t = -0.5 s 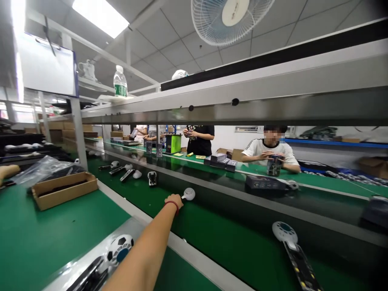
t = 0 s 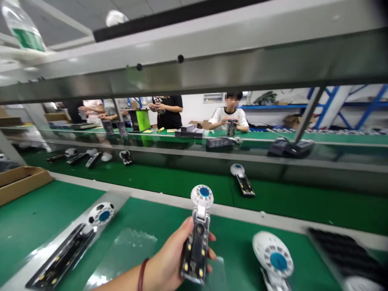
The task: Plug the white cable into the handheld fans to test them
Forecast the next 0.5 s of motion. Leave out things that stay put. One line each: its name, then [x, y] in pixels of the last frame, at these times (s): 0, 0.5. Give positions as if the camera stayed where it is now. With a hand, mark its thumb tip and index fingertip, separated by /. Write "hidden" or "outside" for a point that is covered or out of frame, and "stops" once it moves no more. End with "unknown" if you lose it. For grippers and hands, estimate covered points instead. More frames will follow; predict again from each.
handheld fan with round white head and dark body: [198, 234] outside
left hand: [193, 218]/[209, 235] outside

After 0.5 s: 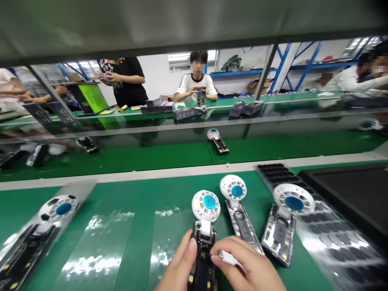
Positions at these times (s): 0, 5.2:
handheld fan with round white head and dark body: [204, 241] [195, 250]
white cable plug: [229, 259] [222, 280]
left hand: [195, 235]/[204, 229] outside/[195, 236]
right hand: [217, 255]/[210, 259] [215, 268]/[201, 269]

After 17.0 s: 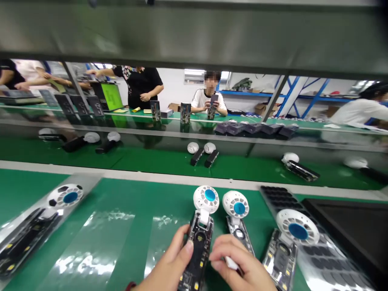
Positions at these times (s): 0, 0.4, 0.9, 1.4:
handheld fan with round white head and dark body: [199, 238] [203, 249] stops
white cable plug: hidden [228, 258] [225, 261] [220, 267]
left hand: [191, 238]/[195, 227] [197, 245]/[198, 234] [197, 245]/[201, 235] [197, 248]/[202, 240]

